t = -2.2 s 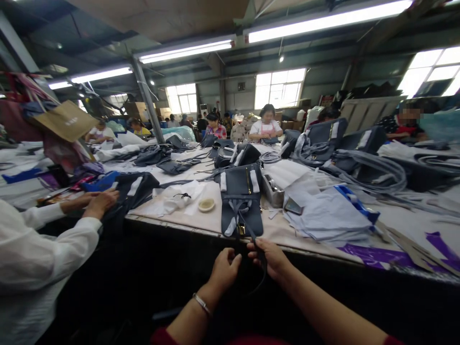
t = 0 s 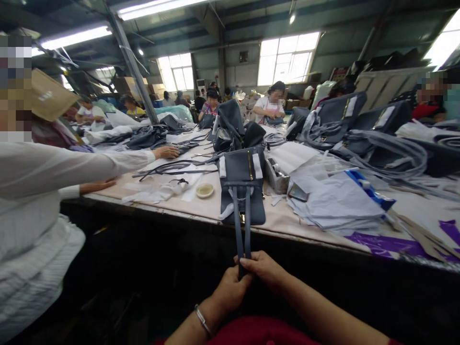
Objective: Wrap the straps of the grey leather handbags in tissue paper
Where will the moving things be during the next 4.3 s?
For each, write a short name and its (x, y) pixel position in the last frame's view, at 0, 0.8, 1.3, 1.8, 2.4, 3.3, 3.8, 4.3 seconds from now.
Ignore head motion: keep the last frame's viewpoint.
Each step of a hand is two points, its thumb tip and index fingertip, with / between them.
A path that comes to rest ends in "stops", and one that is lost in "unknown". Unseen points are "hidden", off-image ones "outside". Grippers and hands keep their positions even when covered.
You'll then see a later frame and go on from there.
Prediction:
white tissue paper strips: (191, 190) (191, 190) (191, 190) (191, 190) (191, 190) (185, 196) (184, 201) (213, 226)
left hand: (256, 271)/(258, 282) (252, 276)/(253, 290) (247, 275)/(248, 287) unknown
right hand: (241, 261)/(237, 265) (257, 232)/(253, 228) (253, 235)/(246, 229) (245, 241)/(239, 236) (247, 231)/(246, 230) (247, 239)/(247, 236) (245, 241)/(244, 239) (229, 250)/(225, 248)

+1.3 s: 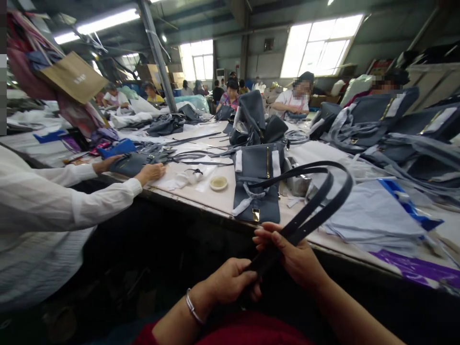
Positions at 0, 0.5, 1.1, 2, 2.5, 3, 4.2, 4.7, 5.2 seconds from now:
white tissue paper strips: (206, 180) (206, 180) (206, 180) (200, 186) (199, 191) (228, 220) (233, 241) (257, 253) (259, 237)
right hand: (272, 235)/(263, 228) (262, 241)/(255, 234) (260, 229)/(258, 227) (261, 237)/(260, 234) (259, 239)/(257, 237) (244, 246)/(238, 244) (265, 266)/(257, 270) (300, 237)/(292, 242) (267, 254)/(260, 259)

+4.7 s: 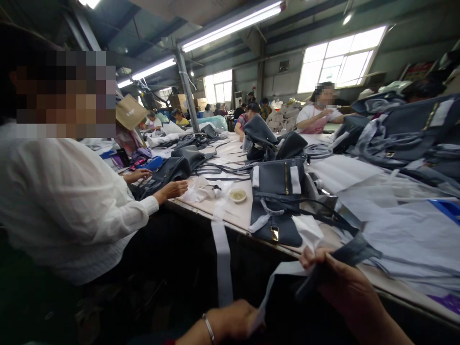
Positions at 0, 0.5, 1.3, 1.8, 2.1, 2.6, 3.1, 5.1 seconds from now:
white tissue paper strips: (277, 273) (279, 257) (275, 265) (276, 270) (274, 277) (276, 280) (273, 282) (274, 276)
right hand: (324, 261)/(316, 266) (287, 276)/(280, 282) (295, 259)/(288, 258) (294, 259)/(287, 261) (321, 248)/(313, 251) (309, 245)/(306, 249) (306, 249)/(305, 253) (299, 241)/(299, 251)

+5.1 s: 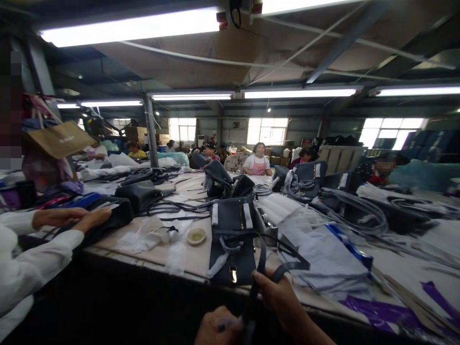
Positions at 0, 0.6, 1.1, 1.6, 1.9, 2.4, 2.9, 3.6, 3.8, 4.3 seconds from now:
white tissue paper strips: (234, 327) (237, 327) (234, 340) (244, 338) (246, 332) (246, 333) (247, 329) (245, 341) (246, 333) (244, 318)
left hand: (243, 320)/(233, 335) (244, 306)/(243, 315) (243, 317)/(242, 318) (231, 298)/(236, 301) (235, 304)/(235, 311) (240, 307)/(239, 320) (241, 313)/(242, 320) (244, 312)/(246, 325) (245, 316)/(247, 328) (245, 317)/(247, 327)
right hand: (252, 274)/(254, 287) (254, 327)/outside (257, 282)/(243, 299) (254, 283)/(258, 300) (265, 271)/(265, 280) (258, 276)/(259, 286) (254, 283)/(254, 293) (248, 299)/(239, 298) (254, 289)/(243, 286) (256, 287)/(243, 278)

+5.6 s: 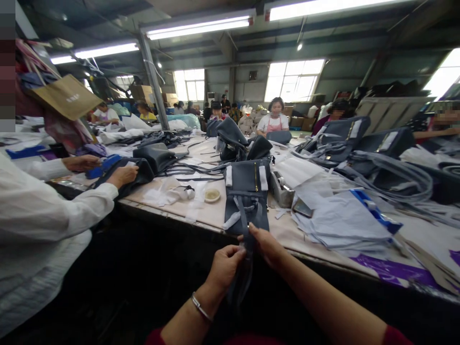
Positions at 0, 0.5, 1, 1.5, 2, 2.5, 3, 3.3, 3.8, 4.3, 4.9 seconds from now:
white tissue paper strips: (242, 265) (245, 254) (252, 256) (252, 256) (252, 257) (254, 254) (250, 250) (253, 250) (255, 249) stops
left hand: (247, 249)/(247, 251) (251, 227)/(249, 231) (239, 228)/(247, 233) (248, 234)/(257, 238) (255, 235)/(254, 237) (249, 236)/(248, 237) (244, 234)/(244, 228) (247, 237)/(251, 225) (248, 235)/(246, 236) stops
right hand: (249, 223)/(241, 236) (252, 245)/(242, 245) (255, 253)/(249, 264) (256, 255)/(249, 272) (249, 262)/(253, 243) (260, 246)/(256, 247) (249, 252)/(248, 260) stops

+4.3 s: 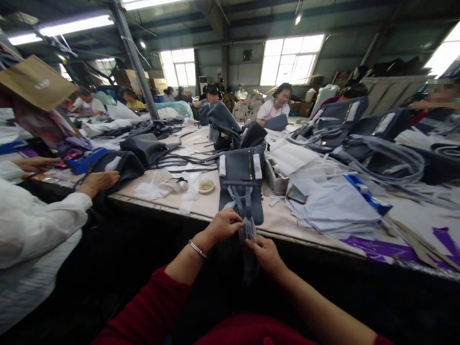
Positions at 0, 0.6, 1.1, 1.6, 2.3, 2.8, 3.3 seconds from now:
white tissue paper strips: (249, 238) (248, 237) (245, 222) (241, 218) (238, 207) (237, 204) (238, 214)
left hand: (243, 224)/(244, 226) (243, 223)/(242, 227) (246, 203)/(240, 209) (239, 204)/(238, 207) (235, 184)/(234, 184) (223, 190)/(219, 187) (246, 245)/(242, 243)
right hand: (247, 240)/(246, 245) (245, 243)/(244, 247) (255, 210)/(252, 202) (250, 205)/(248, 207) (245, 181)/(243, 184) (245, 179)/(243, 182) (241, 182)/(243, 180)

